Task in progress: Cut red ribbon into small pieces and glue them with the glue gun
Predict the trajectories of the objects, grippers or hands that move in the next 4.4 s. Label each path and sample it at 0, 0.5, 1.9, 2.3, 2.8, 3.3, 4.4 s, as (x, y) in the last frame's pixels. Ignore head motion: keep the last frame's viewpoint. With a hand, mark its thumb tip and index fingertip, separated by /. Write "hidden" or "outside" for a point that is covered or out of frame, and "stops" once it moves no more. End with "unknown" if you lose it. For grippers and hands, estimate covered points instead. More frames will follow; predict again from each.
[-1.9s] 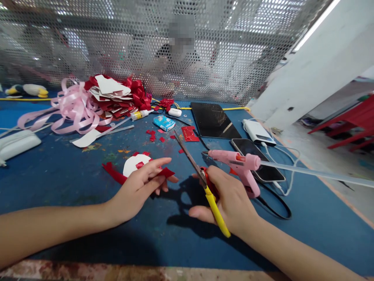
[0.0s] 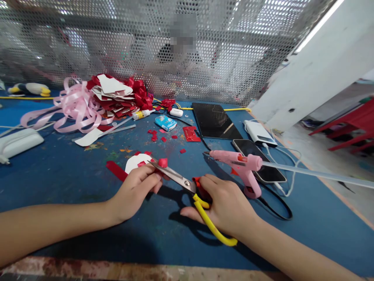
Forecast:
scissors with yellow and red handles: (191, 187) (191, 188) (193, 184) (191, 187) (191, 186) (203, 176) (194, 183)
red ribbon strip: (120, 174) (120, 173) (162, 168) (120, 175) (120, 175) (158, 175) (160, 169)
left hand: (161, 171)/(160, 186) (153, 168)/(155, 183) (160, 171)/(157, 185) (159, 174)/(154, 188) (161, 170)/(156, 186) (166, 172)/(173, 168) (161, 173)/(164, 181)
right hand: (179, 210)/(201, 197) (180, 207)/(202, 200) (179, 210)/(197, 187) (180, 208)/(200, 193) (183, 197)/(203, 194) (187, 207)/(203, 185) (180, 203)/(195, 182)

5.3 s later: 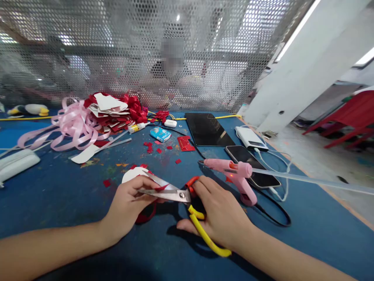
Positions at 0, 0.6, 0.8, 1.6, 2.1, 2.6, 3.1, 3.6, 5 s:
red ribbon strip: (150, 214) (145, 218) (144, 219) (146, 209) (160, 190) (145, 193) (152, 177) (147, 180) (155, 192)
left hand: (159, 191)/(158, 190) (157, 193)/(156, 202) (160, 190)/(156, 201) (163, 189)/(162, 192) (160, 198)/(163, 201) (159, 190)/(159, 202) (155, 178)/(161, 184) (146, 176)/(151, 196) (152, 196)/(139, 208)
right hand: (175, 221)/(190, 196) (176, 227)/(197, 207) (175, 224)/(200, 210) (176, 219)/(188, 187) (174, 225)/(190, 197) (175, 226)/(197, 206) (180, 219)/(202, 204) (176, 218)/(202, 212) (174, 230)/(191, 206)

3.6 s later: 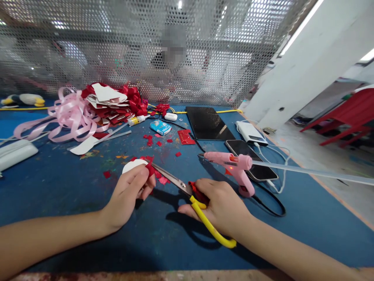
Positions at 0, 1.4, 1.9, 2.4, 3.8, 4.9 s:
scissors with yellow and red handles: (188, 189) (185, 193) (186, 193) (185, 187) (186, 189) (191, 182)
red ribbon strip: (148, 171) (156, 182) (147, 181) (149, 174) (159, 177) (155, 174)
left hand: (148, 166)/(152, 186) (154, 187)/(140, 198) (151, 188)/(136, 194) (154, 176)/(147, 190) (156, 177)/(159, 187) (157, 174)/(162, 186)
right hand: (177, 207)/(202, 202) (175, 219)/(191, 197) (178, 205)/(198, 200) (176, 201)/(201, 200) (177, 210)/(196, 197) (178, 205)/(193, 184)

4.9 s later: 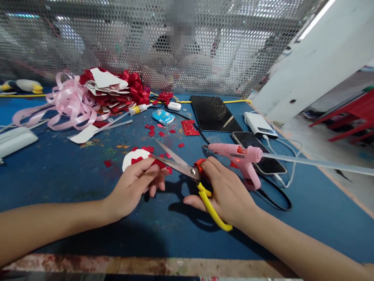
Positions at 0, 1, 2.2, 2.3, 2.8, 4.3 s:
scissors with yellow and red handles: (196, 174) (189, 183) stops
red ribbon strip: (158, 165) (157, 170) (158, 167) (161, 169) (162, 172) (153, 163)
left hand: (160, 165)/(164, 177) (159, 173)/(161, 187) (158, 171)/(154, 189) (160, 174)/(152, 191) (161, 174)/(155, 194) (153, 158)/(154, 174)
right hand: (181, 197)/(197, 176) (178, 203)/(199, 190) (178, 201)/(194, 178) (179, 201)/(194, 179) (179, 203)/(196, 184) (178, 198)/(206, 193)

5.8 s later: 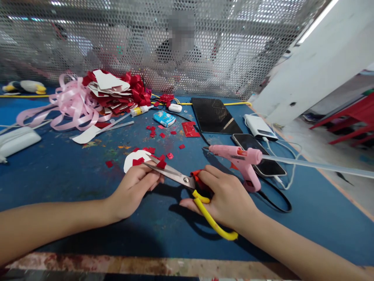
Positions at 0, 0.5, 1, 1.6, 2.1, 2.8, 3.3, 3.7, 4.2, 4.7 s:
scissors with yellow and red handles: (191, 182) (190, 182) (198, 177) (190, 181) (190, 185) (206, 174) (192, 178) (190, 179) (192, 179) (218, 180)
red ribbon strip: (158, 167) (156, 167) (161, 167) (160, 168) (158, 170) (161, 169) (158, 166) (159, 169) (150, 170) (161, 177)
left hand: (160, 169)/(159, 185) (158, 167)/(155, 185) (167, 167)/(167, 182) (162, 173)/(159, 187) (157, 173)/(156, 188) (166, 171)/(173, 174) (163, 167)/(161, 171) (163, 175)/(164, 175) (164, 169)/(163, 176) (167, 171)/(171, 174)
right hand: (179, 202)/(200, 190) (182, 194)/(205, 194) (184, 213)/(192, 173) (178, 201)/(196, 184) (180, 200)/(202, 193) (194, 204)/(194, 171) (182, 194)/(198, 179) (182, 194)/(200, 181) (185, 191)/(205, 186) (195, 210)/(196, 168)

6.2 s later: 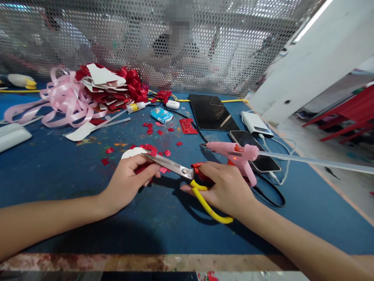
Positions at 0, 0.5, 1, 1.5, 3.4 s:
scissors with yellow and red handles: (189, 173) (189, 173) (198, 165) (192, 169) (186, 176)
red ribbon strip: (143, 168) (145, 157) (158, 160) (154, 160) hidden
left hand: (159, 164)/(158, 174) (151, 157)/(154, 164) (159, 160)/(163, 155) (160, 161)/(159, 165) unknown
right hand: (183, 184)/(205, 184) (182, 184)/(208, 185) (184, 181)/(209, 178) (179, 190)/(195, 171) (181, 183)/(202, 187)

